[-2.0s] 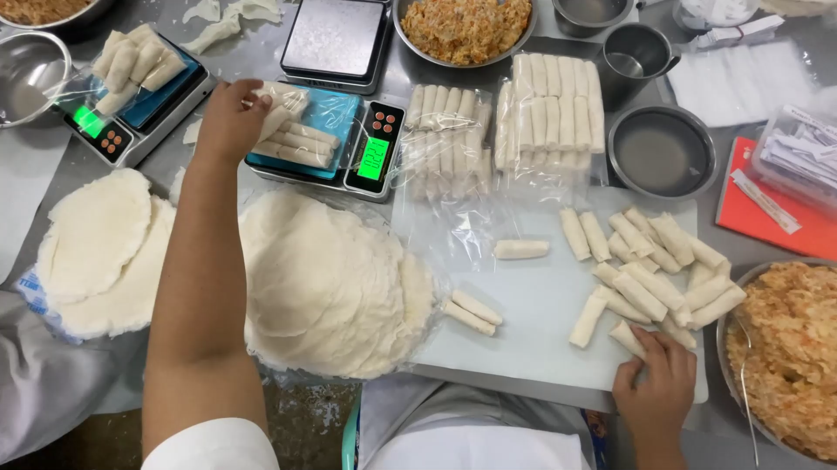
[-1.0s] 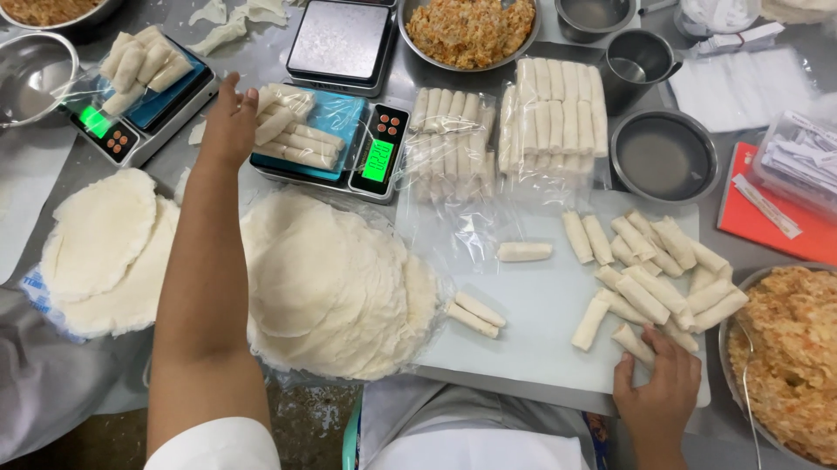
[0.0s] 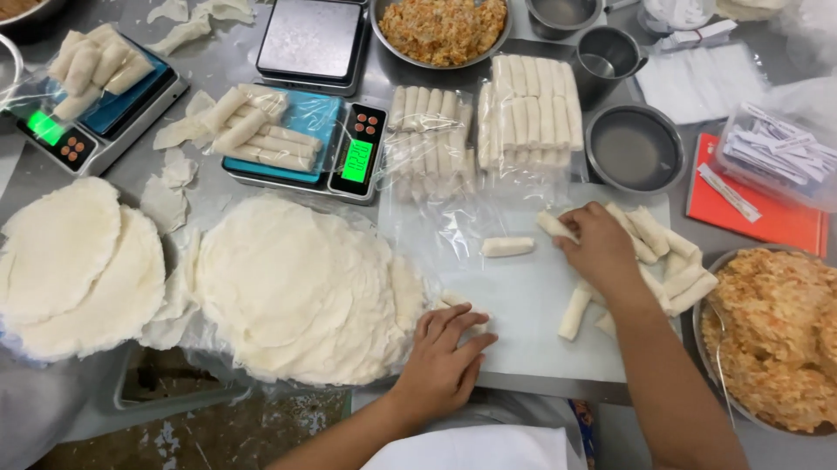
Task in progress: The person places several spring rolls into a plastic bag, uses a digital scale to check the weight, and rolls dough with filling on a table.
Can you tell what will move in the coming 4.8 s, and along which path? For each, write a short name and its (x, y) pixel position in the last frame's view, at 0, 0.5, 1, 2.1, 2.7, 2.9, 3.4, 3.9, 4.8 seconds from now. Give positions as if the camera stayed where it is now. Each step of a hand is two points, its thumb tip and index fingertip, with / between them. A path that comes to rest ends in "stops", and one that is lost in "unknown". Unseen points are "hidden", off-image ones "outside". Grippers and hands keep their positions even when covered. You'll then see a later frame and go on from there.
clear plastic bag of spring rolls: (277, 141) (277, 141) (277, 141) (277, 141) (277, 141) (277, 141) (277, 141) (277, 141) (575, 398)
pair of spring rolls: (233, 120) (233, 120) (233, 120) (233, 120) (233, 120) (233, 120) (233, 120) (247, 115) (409, 319)
spring roll: (507, 245) (507, 245) (507, 245) (275, 137) (276, 132) (276, 132) (284, 138) (349, 125) (695, 387)
spring roll: (556, 228) (484, 262) stops
left hand: (477, 354)/(492, 340) (436, 356)/(431, 334) (448, 360)/(463, 348) (452, 359)/(468, 344) (456, 361)/(469, 347) (456, 360)/(470, 348) (454, 364)/(472, 363) (264, 129)/(215, 77) (420, 340)/(426, 294)
right hand: (556, 238)/(563, 223) (534, 245)/(535, 245) (571, 243)/(585, 227) (290, 133)/(277, 120) (336, 84)/(325, 77) (314, 105)/(302, 87) (306, 148)/(296, 130) (332, 142)/(344, 130) (627, 360)/(612, 337)

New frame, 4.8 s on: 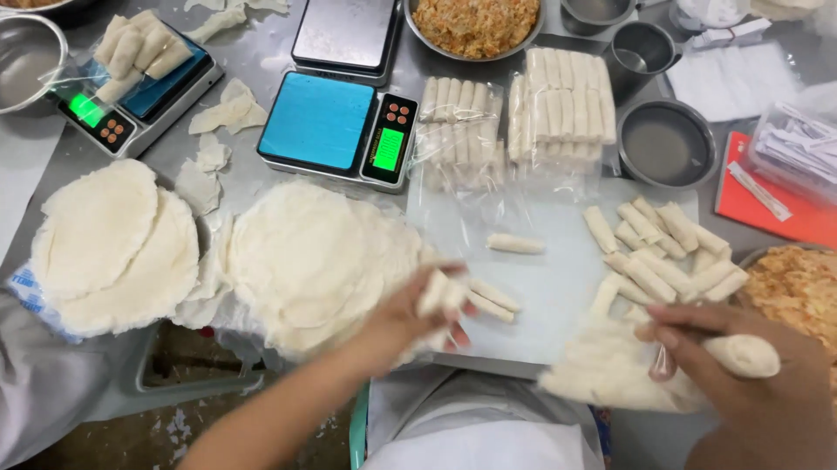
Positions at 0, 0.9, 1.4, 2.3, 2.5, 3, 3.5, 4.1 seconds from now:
clear plastic bag of spring rolls: (615, 368) (534, 300) (534, 300) (533, 306) (537, 307) (540, 311) stops
pair of spring rolls: (442, 295) (527, 357) (532, 367) (624, 379) (623, 364) (599, 347) (576, 332) (573, 329)
spring roll: (741, 355) (603, 373) (563, 366) (640, 377) (643, 373) (618, 346) (597, 327) (593, 324)
left hand: (457, 312)/(461, 270) (539, 351)/(546, 326) (546, 364)/(555, 337) (591, 399)/(593, 403) (612, 394)/(626, 375) (609, 398)/(645, 369) (600, 403)/(629, 373) (579, 434)/(631, 424)
right hand: (668, 332)/(652, 310) (608, 394)/(600, 335) (548, 394)/(569, 340) (630, 393)/(639, 361) (634, 389)/(648, 361) (624, 372)/(631, 348) (606, 353)/(602, 317) (594, 382)/(603, 347)

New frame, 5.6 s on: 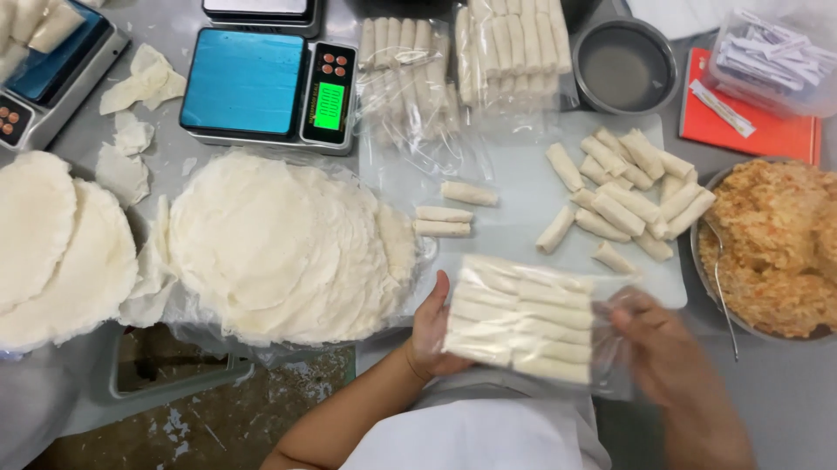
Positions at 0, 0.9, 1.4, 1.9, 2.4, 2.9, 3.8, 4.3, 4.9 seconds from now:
clear plastic bag of spring rolls: (521, 320) (520, 15) stops
clear plastic bag of spring rolls: (398, 42) (386, 39) (242, 87) (257, 133) (197, 40) (372, 202) (495, 254) (500, 260) (542, 265)
spring roll: (556, 228) hidden hidden hidden hidden (546, 241) (592, 334) (592, 312) (592, 276)
left hand: (442, 274)/(516, 289) (466, 297)/(478, 282) (467, 293)/(476, 275) (288, 195)/(280, 156) outside/(166, 9) (340, 147)/(352, 150) (575, 317)/(570, 315) (595, 313)/(601, 308) (505, 244)/(520, 222)
right hand: (616, 314)/(611, 312) (419, 73)/(406, 73) outside (428, 49)/(401, 18) (467, 201)/(469, 183) (553, 226)/(524, 220) (601, 340)/(592, 324) (576, 308)/(569, 309) (628, 309)/(584, 241)

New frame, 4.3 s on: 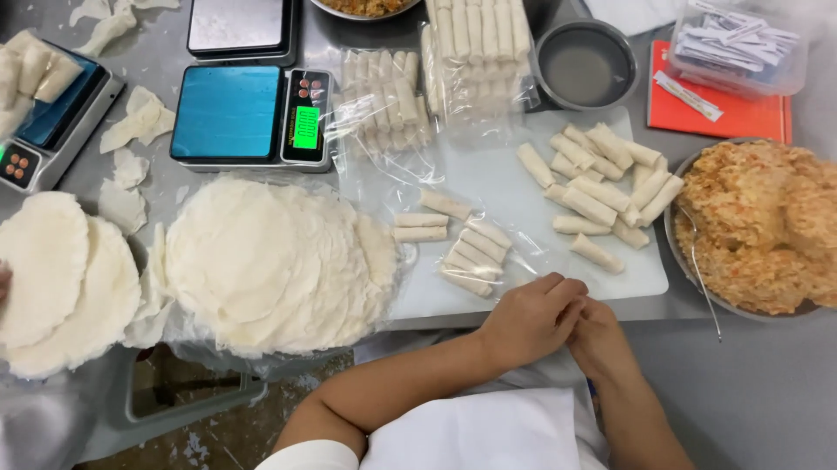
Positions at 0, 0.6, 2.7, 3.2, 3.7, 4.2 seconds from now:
clear plastic bag of spring rolls: (477, 257) (516, 259) (524, 289) (511, 254) (521, 266) (524, 276)
spring roll: (573, 302) (563, 266) (556, 263) (521, 224) (544, 237) (548, 256)
left hand: (575, 302)/(580, 298) (480, 242)/(495, 220) (487, 245)/(549, 244) (493, 247)/(476, 207) (496, 241)/(514, 222) (511, 246)/(528, 233)
right hand: (562, 300)/(555, 303) (600, 295)/(559, 233) (566, 282)/(587, 279) (549, 282)/(551, 244) (559, 291)/(544, 262) (527, 309)/(543, 285)

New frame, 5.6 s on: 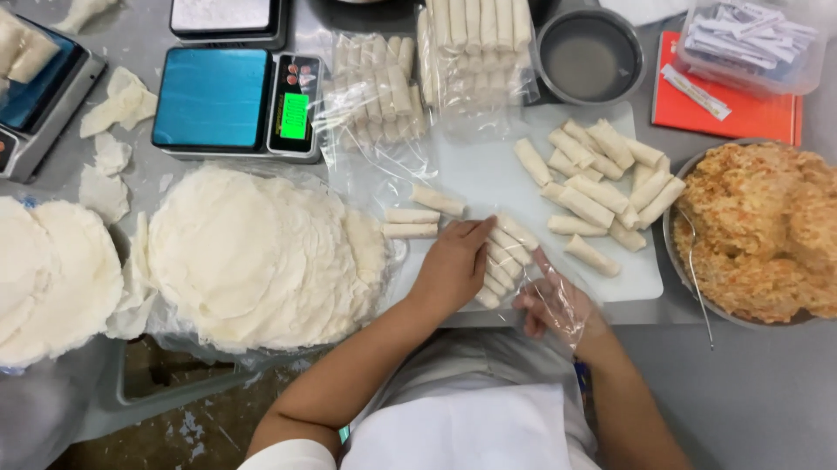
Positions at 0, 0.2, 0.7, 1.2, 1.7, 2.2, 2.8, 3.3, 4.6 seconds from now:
clear plastic bag of spring rolls: (505, 261) (502, 263) (492, 251) (155, 42) (184, 88) (157, 89) (178, 80) (175, 83) (146, 93)
spring roll: (438, 200) (438, 200) (438, 200) (438, 200) (441, 216) (445, 150) (235, 71) (227, 75) (231, 83)
pair of spring rolls: (411, 223) (411, 223) (411, 223) (411, 223) (424, 230) (432, 177) (217, 87) stops
spring roll: (532, 162) (532, 162) (532, 162) (532, 162) (532, 162) (532, 162) (532, 162) (532, 162) (560, 170)
left hand: (483, 250)/(492, 223) (482, 254)/(492, 225) (462, 256)/(493, 262) (197, 76)/(213, 47) (387, 131)/(381, 93) (253, 85)/(244, 44) (185, 137)/(180, 85) (184, 146)/(184, 108) (460, 284)/(471, 257)
right hand: (527, 305)/(537, 256) (594, 382)/(563, 343) (571, 241)/(598, 214) (529, 216)/(531, 194) (429, 249)/(435, 205) (446, 149)/(421, 153) (218, 58)/(232, 63) (245, 55)/(237, 49) (568, 177)/(564, 145)

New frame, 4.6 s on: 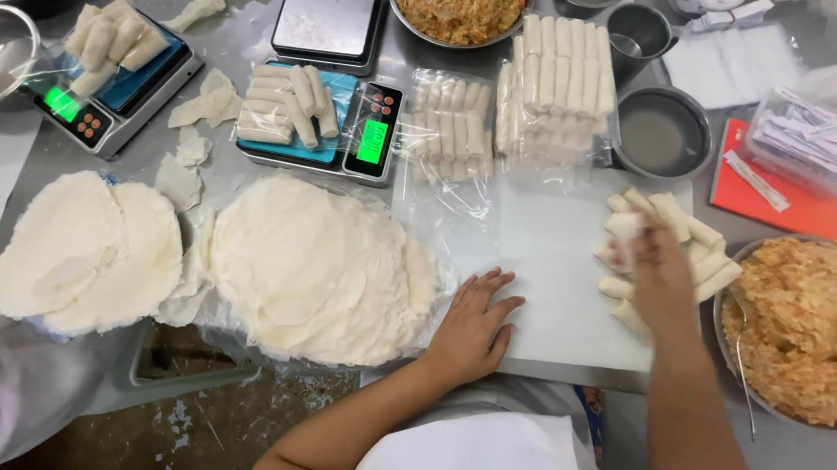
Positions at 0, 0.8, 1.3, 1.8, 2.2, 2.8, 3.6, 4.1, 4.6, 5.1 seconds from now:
spring roll: (624, 235) (475, 286) (428, 255) (268, 80) (262, 103) (262, 103) hidden hidden hidden hidden
spring roll: hidden (590, 231) (446, 245) (282, 97) (281, 102) (281, 102) (381, 118) (664, 214) (657, 221) (657, 221)
thin spring roll wrapper: hidden hidden hidden hidden hidden hidden hidden (337, 271) (318, 268) (462, 319)
left hand: (507, 328)/(522, 303) (477, 268)/(493, 258) (432, 228)/(445, 218) (279, 78)/(248, 68) (217, 53)/(202, 58) (247, 67)/(228, 66) (318, 104)/(331, 86) (325, 129)/(325, 89) (287, 255)/(285, 240) (457, 287)/(463, 273)
right hand: (632, 243)/(630, 211) (586, 237)/(589, 224) (544, 285)/(553, 255) (540, 290)/(542, 280) (541, 289)/(542, 280) (435, 197)/(437, 181) (400, 128)/(395, 112) (668, 237)/(665, 234) (448, 289)/(441, 281) (494, 297)/(486, 268)

